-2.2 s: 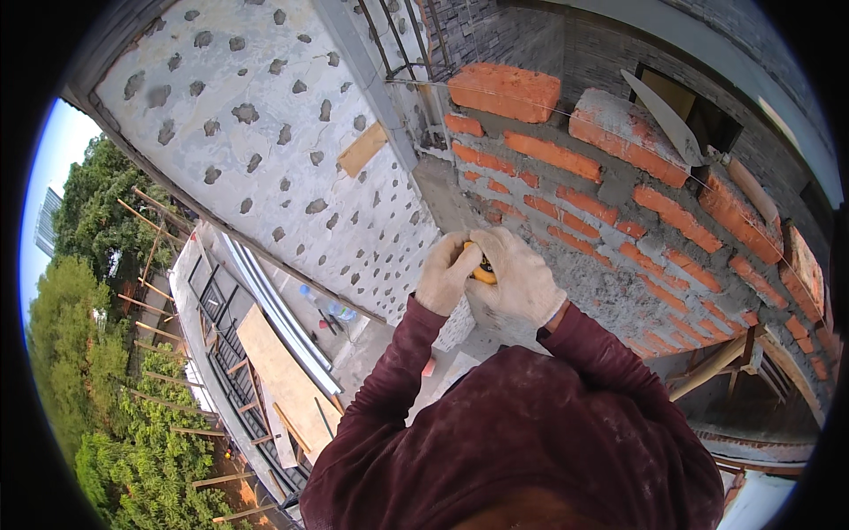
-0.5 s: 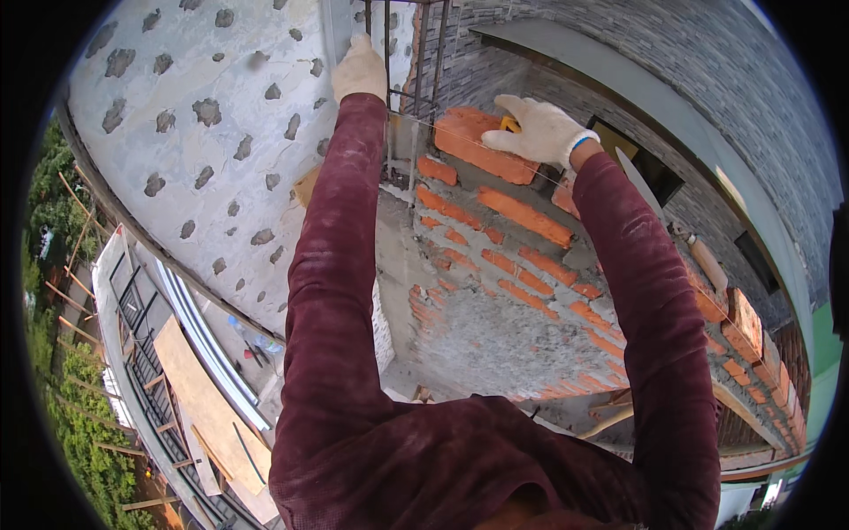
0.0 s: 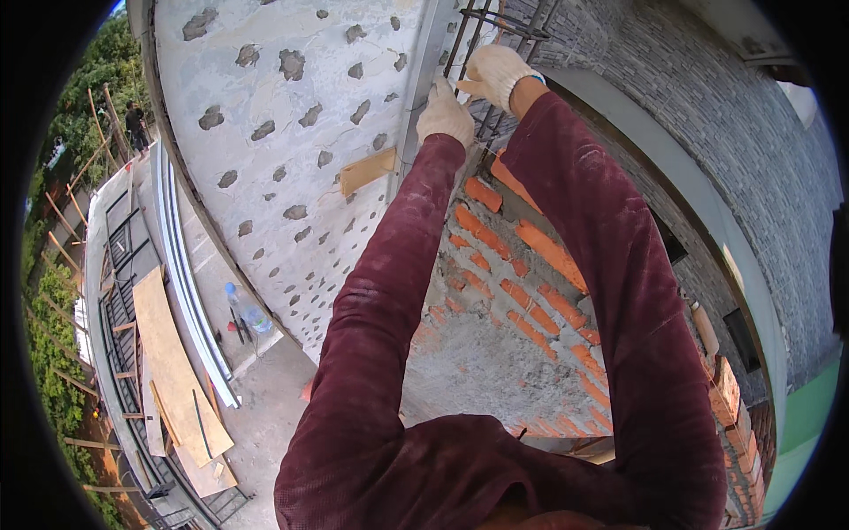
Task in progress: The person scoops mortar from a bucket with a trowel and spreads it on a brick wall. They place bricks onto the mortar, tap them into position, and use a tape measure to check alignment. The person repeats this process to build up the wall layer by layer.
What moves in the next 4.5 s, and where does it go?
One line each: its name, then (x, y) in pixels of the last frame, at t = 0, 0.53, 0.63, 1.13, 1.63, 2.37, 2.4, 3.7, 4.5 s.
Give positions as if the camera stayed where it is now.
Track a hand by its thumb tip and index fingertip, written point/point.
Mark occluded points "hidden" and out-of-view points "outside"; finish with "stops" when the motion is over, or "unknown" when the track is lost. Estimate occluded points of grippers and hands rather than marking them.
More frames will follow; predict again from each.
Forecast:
thin white guide string: hidden hidden hidden hidden hidden (596, 234) (601, 234) (599, 186) (545, 146)
left hand: (463, 104)/(444, 80) (463, 102)/(446, 74) (464, 97)/(443, 72) (463, 85)/(449, 77) (462, 90)/(451, 73) (403, 71)/(395, 76) (397, 68)/(390, 77) (397, 54)/(397, 50) (415, 69)/(407, 64)
right hand: (459, 84)/(480, 79) (464, 66)/(462, 63) (452, 56)/(448, 50) (466, 56)/(463, 44) (476, 56)/(471, 58) (578, 133)/(576, 134) (602, 146)/(601, 147) (648, 226)/(648, 215) (623, 203)/(623, 190)

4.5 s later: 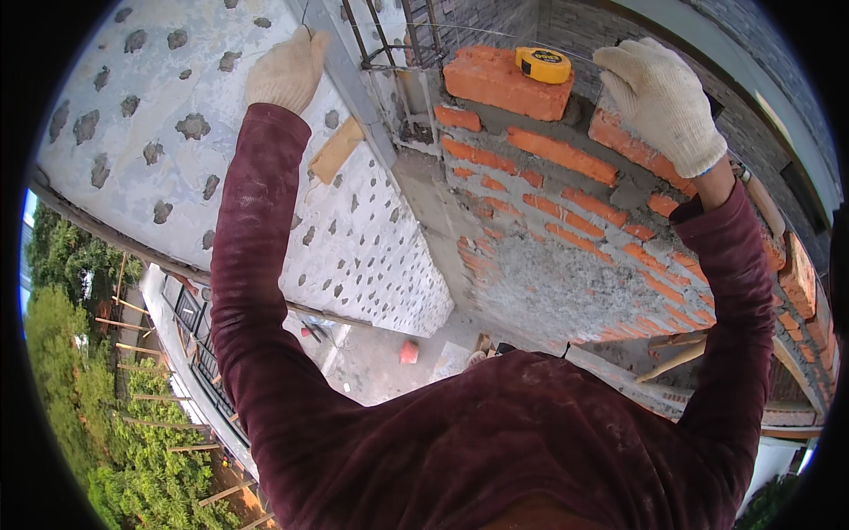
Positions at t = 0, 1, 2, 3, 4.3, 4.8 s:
thin white guide string: (515, 37) (658, 99) (607, 68) (590, 58) (598, 62) (599, 64)
left hand: (317, 42)/(309, 41) (330, 27)/(331, 18) (337, 25)/(341, 21) (343, 19)/(343, 17) (338, 18)/(344, 15) (335, 23)/(338, 20)
right hand: (609, 69)/(603, 53) outside outside outside outside outside

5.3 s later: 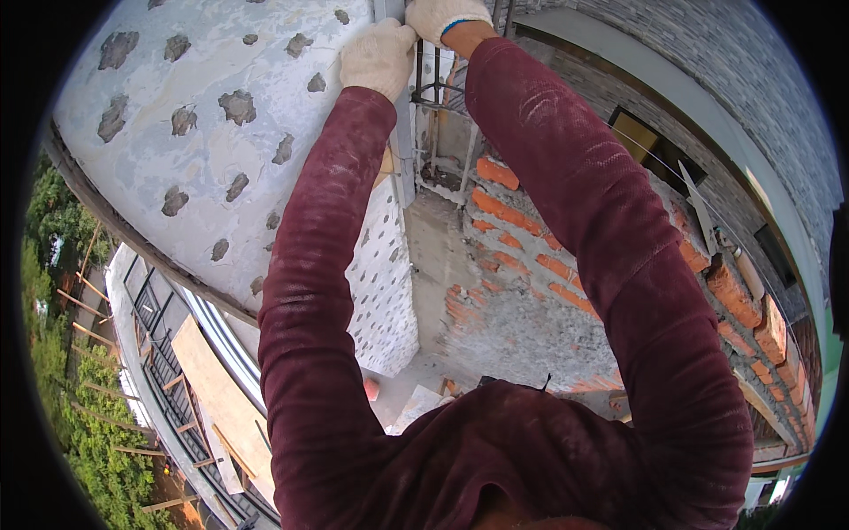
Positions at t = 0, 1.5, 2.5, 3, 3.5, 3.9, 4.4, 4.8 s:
yellow tape measure: hidden (647, 64) (673, 38) (540, 63) (526, 71) stops
thin white guide string: (646, 151) (557, 107) stops
left hand: (405, 40)/(406, 36) (549, 190)/(549, 170) (586, 155)/(575, 122) (506, 127)/(492, 109) (513, 116)/(502, 110) (407, 74)/(396, 58) (396, 71)/(385, 40) (389, 71)/(385, 52)
right hand: (417, 2)/(426, 10) (648, 42)/(616, 44) (701, 12)/(691, 8) (563, 26)/(566, 14) (543, 28)/(543, 18) (539, 34)/(537, 24) stops

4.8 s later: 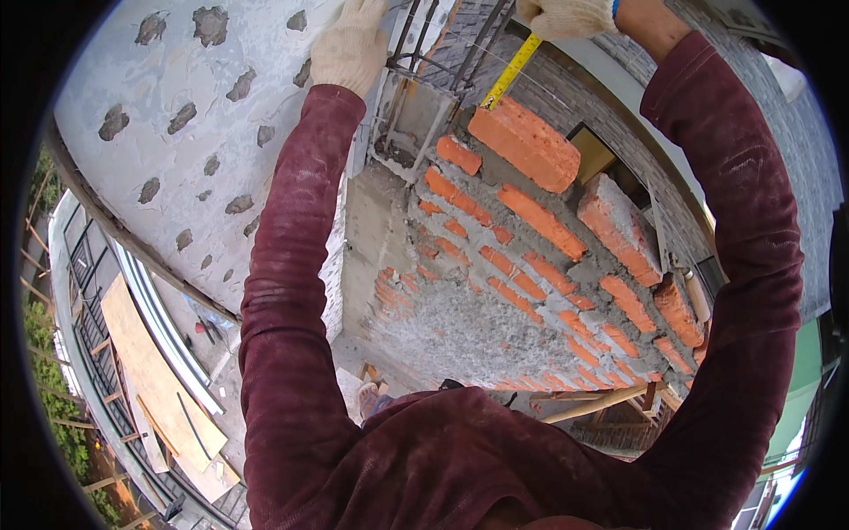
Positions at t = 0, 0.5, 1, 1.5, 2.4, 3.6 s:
left hand: (373, 30)/(376, 10) (374, 29)/(392, 14) (385, 30)/(399, 13) (373, 35)/(386, 16) (371, 38)/(380, 19) (375, 50)/(394, 12)
right hand: (545, 31)/(545, 21) (546, 36)/(546, 26) (554, 36)/(551, 25) (548, 31)/(552, 22) (548, 40)/(550, 33) (544, 46)/(548, 38)

